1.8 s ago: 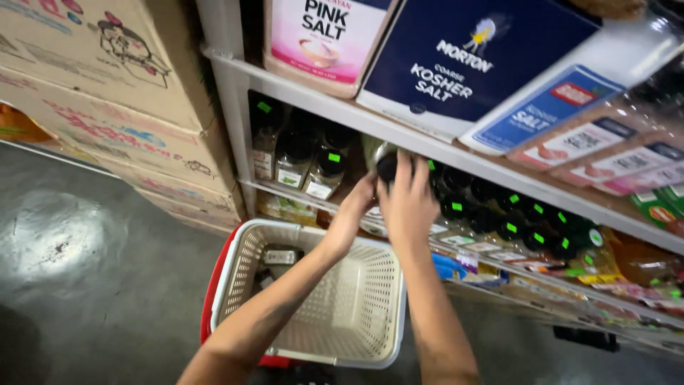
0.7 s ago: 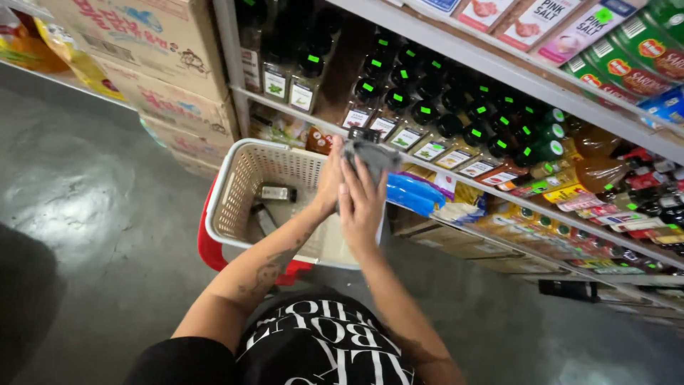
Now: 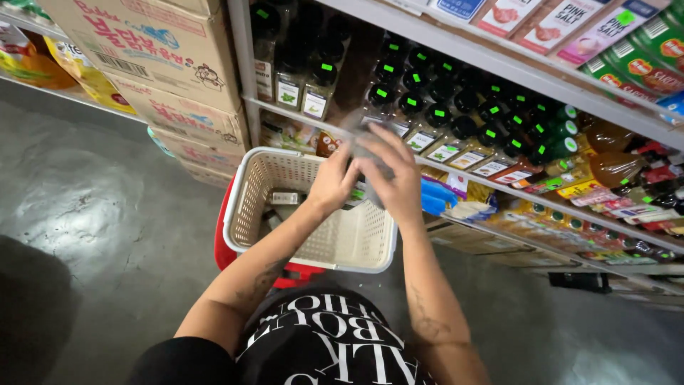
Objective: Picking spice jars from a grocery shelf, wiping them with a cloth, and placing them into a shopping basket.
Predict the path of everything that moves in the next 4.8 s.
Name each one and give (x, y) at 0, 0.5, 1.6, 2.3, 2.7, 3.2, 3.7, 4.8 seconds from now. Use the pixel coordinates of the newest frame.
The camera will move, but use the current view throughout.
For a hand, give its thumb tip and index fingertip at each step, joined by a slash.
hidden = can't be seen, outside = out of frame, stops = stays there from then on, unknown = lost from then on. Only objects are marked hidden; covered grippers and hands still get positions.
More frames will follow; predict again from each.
parsley jar with black lid: (361, 171) (337, 147) (387, 170) (366, 152) (365, 132) (355, 147) (365, 137) (383, 152)
gray cloth: (367, 150) (342, 167) (392, 183) (377, 196) (381, 166) (366, 166) (381, 184) (403, 144)
left hand: (357, 155)/(357, 141) (324, 130)/(339, 136) (380, 139)/(387, 144) (340, 114)/(369, 118) (370, 121)/(341, 107) (352, 121)/(331, 117) (337, 119)/(368, 115) (391, 179)/(382, 125)
right hand: (357, 158)/(364, 142) (327, 173)/(337, 154) (409, 172)/(417, 152) (401, 160)/(390, 145) (380, 161)/(400, 139) (358, 175)/(379, 142) (416, 152)/(401, 126) (418, 118)/(412, 114)

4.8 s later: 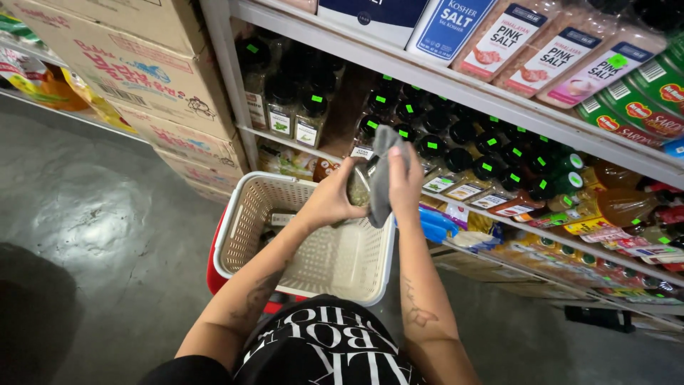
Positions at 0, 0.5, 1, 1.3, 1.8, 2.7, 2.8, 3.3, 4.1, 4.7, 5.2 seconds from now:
parsley jar with black lid: (361, 184) (368, 186) (345, 201) (346, 176) (339, 168) (346, 167) (351, 183) (341, 167) (337, 181) (337, 143) (338, 135)
gray cloth: (382, 176) (391, 184) (362, 194) (346, 223) (343, 239) (351, 205) (362, 177) (357, 194) (327, 217) (339, 187) (347, 168)
left hand: (368, 211)/(360, 158) (375, 214)/(374, 164) (349, 167)/(341, 151) (339, 148)/(346, 153) (332, 144)/(334, 149) (333, 141)/(341, 143) (352, 155)/(346, 144) (323, 141)/(346, 147) (328, 207)/(320, 170) (323, 163)/(318, 147) (324, 154)/(322, 140)
right hand: (396, 151)/(392, 146) (414, 149)/(402, 139) (362, 168)/(366, 157) (377, 187)/(371, 175) (366, 195)/(361, 189) (347, 207)/(359, 175) (358, 187)/(364, 152) (345, 183)/(368, 151) (333, 209)/(357, 180) (340, 172)/(357, 160) (342, 170)/(359, 158)

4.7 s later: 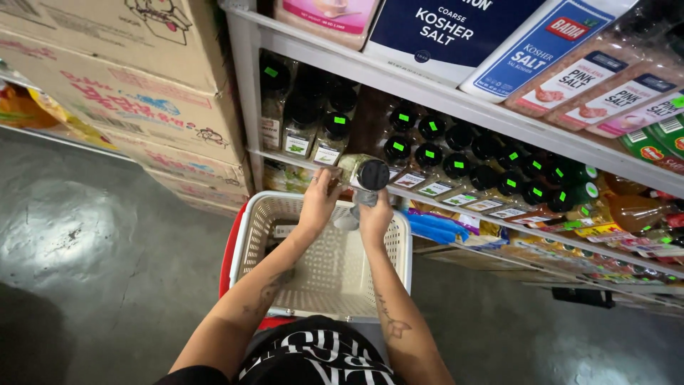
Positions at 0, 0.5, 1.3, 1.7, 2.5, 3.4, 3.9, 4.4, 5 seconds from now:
parsley jar with black lid: (362, 172) (360, 160) (362, 151) (365, 136) (360, 140) stops
parsley jar with black lid: (284, 230) (284, 230) (284, 230) (284, 230) (284, 230) (304, 239) (336, 237) (363, 217) (370, 196)
gray cloth: (356, 209) (361, 187) (353, 191) (356, 190) (322, 262) (329, 250) (340, 240) (377, 221) (416, 201)
left hand: (340, 187)/(336, 171) (340, 176)/(337, 161) (340, 191)/(345, 164) (353, 170)/(348, 151) (298, 243)/(296, 241) (308, 258)/(292, 231) (328, 235)/(325, 228) (360, 215)/(358, 193) (384, 205)/(362, 172)
right hand: (356, 193)/(373, 180) (356, 189)/(374, 176) (345, 194)/(361, 171) (349, 185)/(365, 159) (317, 255)/(327, 241) (335, 247)/(341, 230) (337, 240)/(339, 221) (365, 214)/(378, 183) (431, 203)/(421, 188)

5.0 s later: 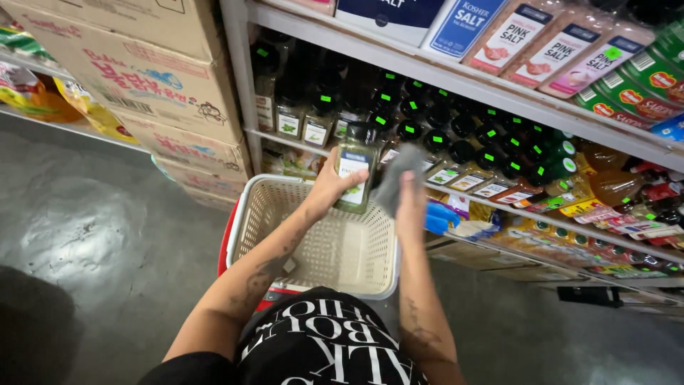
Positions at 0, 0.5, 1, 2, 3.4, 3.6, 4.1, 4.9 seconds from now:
parsley jar with black lid: (354, 169) (361, 178) (370, 183) (368, 178) (360, 165) (360, 168) (368, 189) (361, 164)
gray cloth: (399, 176) (381, 162) (400, 142) (393, 164) (369, 173) (372, 214) (380, 198) (365, 186)
left hand: (365, 176)/(349, 150) (372, 209)/(352, 161) (350, 153)/(362, 158) (355, 155)/(369, 167) (340, 137)/(358, 145) (341, 135)/(362, 136) (369, 162)/(361, 153) (344, 150)/(344, 138)
right hand: (411, 176)/(404, 166) (388, 140)/(384, 137) (397, 138)/(415, 127) (410, 157)/(399, 144) (369, 173)/(389, 148) (393, 174)/(381, 160) (394, 158)/(378, 160) (360, 180)/(389, 159)

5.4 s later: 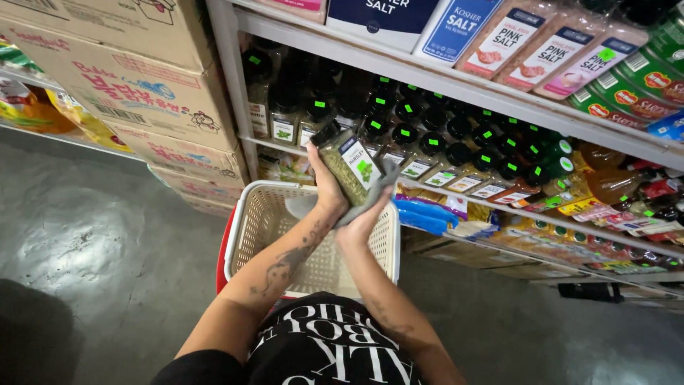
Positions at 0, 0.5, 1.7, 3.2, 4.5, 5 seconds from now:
parsley jar with black lid: (347, 164) (350, 204) (341, 149) (343, 128) (343, 118) (340, 124)
gray cloth: (371, 195) (368, 247) (345, 182) (342, 167) (339, 166) (322, 200)
left hand: (308, 146)/(351, 144) (331, 173)/(342, 171) (323, 160)/(323, 144) (335, 167)/(332, 148) (339, 156)/(333, 134) (310, 194)/(312, 179)
right hand: (393, 192)/(374, 167) (347, 230)/(355, 200) (343, 167)/(363, 147) (338, 172)/(348, 148) (338, 160)/(347, 135) (317, 203)/(326, 177)

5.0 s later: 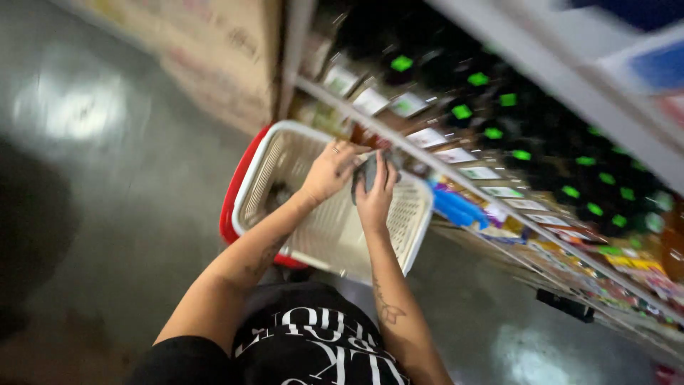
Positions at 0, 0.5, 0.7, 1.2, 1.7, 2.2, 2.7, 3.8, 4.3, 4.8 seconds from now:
parsley jar with black lid: (282, 199) (287, 210) (290, 215) (313, 208) (342, 196) (393, 187) (403, 163) (496, 171) (462, 158) (479, 183)
gray cloth: (367, 175) (316, 224) (312, 230) (320, 224) (349, 183) (397, 208) (391, 220) (452, 191) (468, 170) (471, 173)
left hand: (355, 165)/(363, 148) (303, 211)/(294, 206) (306, 211)/(293, 209) (318, 208)/(300, 205) (354, 218)/(351, 174) (383, 159)/(386, 141) (378, 115)/(400, 118) (473, 146)/(462, 122) (433, 101)/(453, 114) (462, 148)/(453, 128)
right hand: (359, 176)/(379, 152) (325, 213)/(331, 212) (315, 224)/(319, 224) (319, 226)/(329, 217) (357, 193)/(363, 174) (410, 187)/(427, 163) (429, 179)/(410, 158) (478, 186)/(481, 164) (453, 191)/(488, 165) (507, 158)/(511, 131)

